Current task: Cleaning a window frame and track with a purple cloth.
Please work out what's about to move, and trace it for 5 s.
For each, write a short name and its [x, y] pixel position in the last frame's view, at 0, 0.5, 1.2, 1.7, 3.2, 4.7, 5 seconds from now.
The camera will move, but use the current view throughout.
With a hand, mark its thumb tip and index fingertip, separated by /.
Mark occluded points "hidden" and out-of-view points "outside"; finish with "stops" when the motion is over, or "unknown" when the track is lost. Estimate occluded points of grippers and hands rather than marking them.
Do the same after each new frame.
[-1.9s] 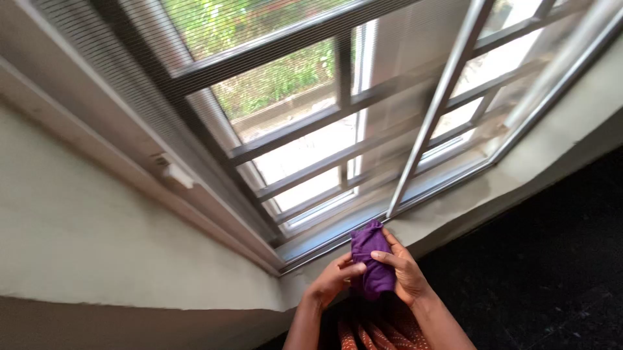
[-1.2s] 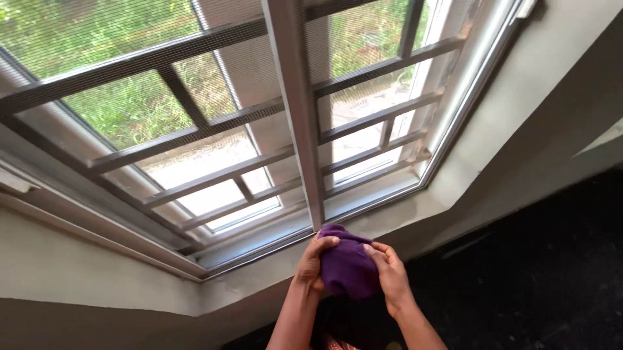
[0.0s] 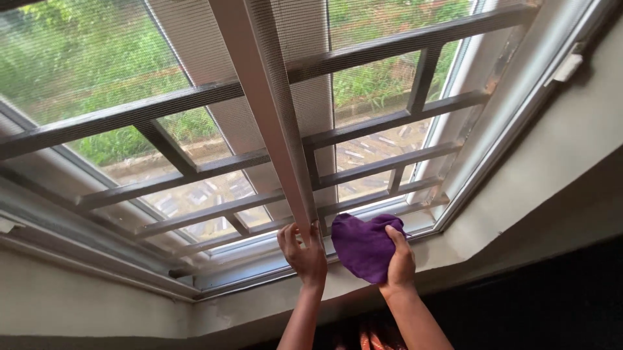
purple cloth: [365, 246] [397, 235] [354, 254] [308, 255] [394, 240] outside outside
sliding mesh window screen with latch: [394, 102] [340, 97] [220, 166] [76, 195] hidden hidden hidden
left hand: [316, 222]/[302, 223] [272, 234]/[256, 239] [204, 258]/[189, 259] [154, 271]/[130, 277] [385, 238]/[357, 204] [404, 46]/outside [388, 47]/outside
right hand: [391, 228]/[384, 223] [417, 217]/[428, 204] [361, 234]/[377, 211] [314, 236]/[330, 213] [423, 226]/[411, 218] outside [396, 42]/outside

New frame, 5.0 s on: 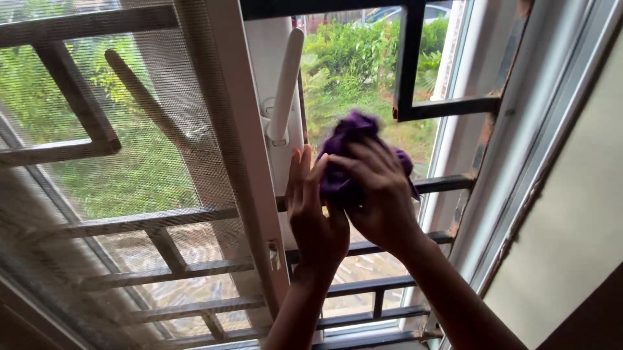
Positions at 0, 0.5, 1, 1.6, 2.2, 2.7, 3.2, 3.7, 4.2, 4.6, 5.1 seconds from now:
purple cloth: [360, 156] [432, 140] [335, 107] [431, 137] [348, 83] [436, 143] [353, 113] [381, 152] [380, 140] [338, 70] [406, 154]
left hand: [332, 186]/[322, 155] [338, 186]/[330, 155] [328, 183]/[313, 151] [337, 181]/[336, 157] [336, 183]/[321, 145] [335, 192]/[339, 153] [336, 189]/[327, 150] [335, 191]/[329, 146] [336, 193]/[339, 167] [333, 198]/[337, 166] [335, 203]/[345, 188]
right hand: [337, 184]/[342, 154] [415, 145]/[445, 117] [318, 137]/[318, 93] [429, 145]/[454, 111] [324, 121]/[352, 58] [432, 150]/[454, 118] [332, 136]/[340, 96] [391, 177]/[390, 129] [374, 172]/[393, 112] [331, 78]/[334, 28] [390, 166]/[406, 140]

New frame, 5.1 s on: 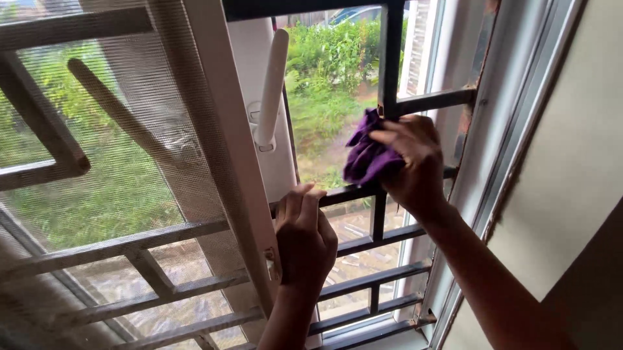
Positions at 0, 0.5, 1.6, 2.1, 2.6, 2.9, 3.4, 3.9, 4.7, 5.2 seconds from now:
purple cloth: [373, 151] [327, 158] [394, 137] [315, 136] [294, 94] [327, 118] [339, 137] [386, 144] [350, 251] [341, 227]
left hand: [314, 211]/[321, 194] [313, 208]/[312, 185] [316, 199]/[311, 195] [321, 198]/[315, 197] [318, 198]/[317, 193] [318, 198]/[316, 195] [315, 202]/[313, 200] [322, 202]/[321, 198] [330, 266]/[321, 242] [323, 279]/[306, 247]
right hand: [360, 165]/[371, 137] [313, 174]/[305, 152] [404, 132]/[408, 121] [314, 145]/[309, 125] [278, 135]/[289, 69] [319, 140]/[324, 95] [324, 173]/[341, 107] [377, 155]/[408, 116] [350, 250]/[361, 226] [327, 239]/[341, 209]

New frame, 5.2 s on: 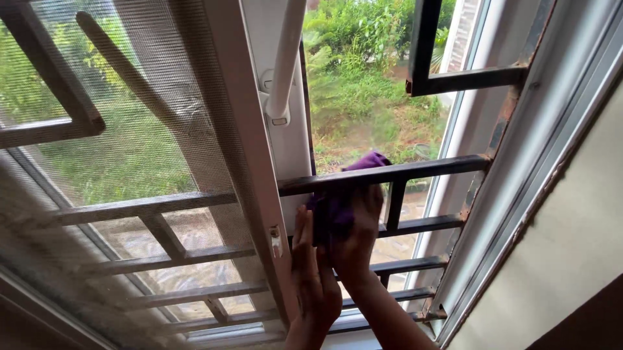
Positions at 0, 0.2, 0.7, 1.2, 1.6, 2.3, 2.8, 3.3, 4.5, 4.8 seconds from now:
purple cloth: [343, 199] [320, 203] [347, 212] [449, 214] [421, 201] [415, 201] [431, 239] [342, 207] [450, 214] [414, 205]
left hand: [318, 247]/[306, 214] [314, 251]/[296, 217] [329, 251]/[315, 216] [344, 235]/[342, 215] [351, 204]/[352, 192] [344, 208]/[341, 199] [339, 215]/[337, 204] [329, 239]/[316, 207] [345, 217]/[345, 201] [344, 215]/[344, 202]
right hand: [327, 208]/[345, 181] [318, 214]/[323, 192] [340, 209]/[363, 180] [467, 218]/[486, 205] [410, 215]/[433, 177] [419, 206]/[432, 184] [398, 241]/[425, 224] [323, 221]/[365, 177] [447, 214]/[479, 206] [408, 215]/[414, 185]

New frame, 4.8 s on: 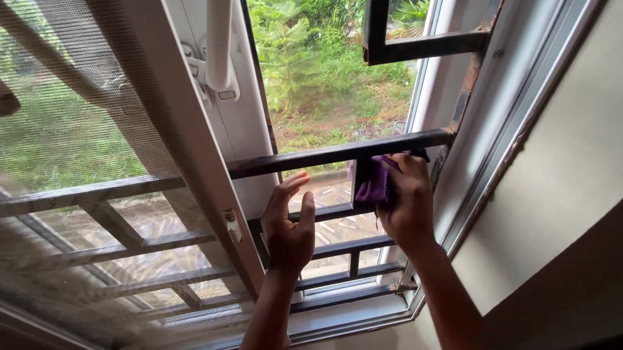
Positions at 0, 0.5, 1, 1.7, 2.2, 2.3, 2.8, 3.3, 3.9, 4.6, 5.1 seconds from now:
purple cloth: [380, 180] [419, 220] [380, 227] [370, 226] [330, 238] [360, 233] [312, 234] [372, 227] [327, 230] [364, 233] [318, 281]
left hand: [308, 194]/[308, 181] [325, 237]/[327, 225] [307, 248]/[302, 226] [302, 253]/[297, 231] [309, 258]/[302, 234] [309, 258]/[301, 237] [298, 260]/[292, 237] [311, 259]/[310, 242] [313, 265]/[304, 239] [311, 283]/[314, 275] [290, 275]/[302, 261]
right hand: [375, 191]/[379, 160] [417, 209]/[421, 193] [357, 240]/[359, 236] [360, 220]/[382, 211] [317, 236]/[322, 224] [354, 229]/[369, 217] [298, 253]/[303, 228] [372, 220]/[384, 203] [320, 248]/[332, 218] [357, 235]/[373, 215] [319, 283]/[325, 267]

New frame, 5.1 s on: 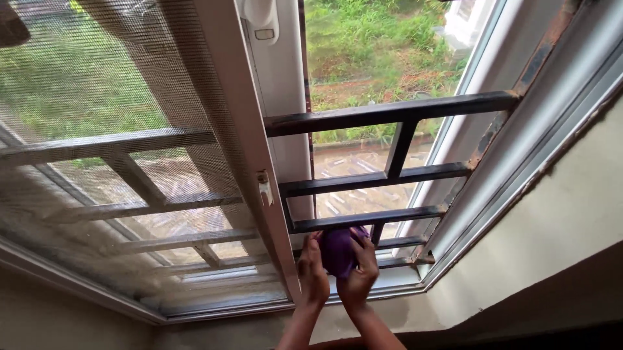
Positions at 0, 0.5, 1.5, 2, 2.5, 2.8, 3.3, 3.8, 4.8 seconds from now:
purple cloth: [340, 249] [341, 229] [400, 259] [401, 234] [399, 232] [405, 244] [388, 250] [357, 246] [354, 282]
left hand: [311, 241]/[323, 228] [328, 246]/[321, 230] [337, 237]/[341, 234] [365, 236]/[362, 224] [354, 237]/[354, 226] [341, 261]/[344, 256] [332, 267]/[333, 250] [330, 255]/[331, 245] [332, 273]/[327, 260]
right hand: [341, 251]/[348, 236] [336, 240]/[354, 220] [397, 262]/[421, 245] [402, 243]/[405, 217] [404, 235]/[406, 216] [417, 241]/[417, 228] [385, 251]/[412, 244] [367, 246]/[383, 240] [366, 262]/[350, 260]

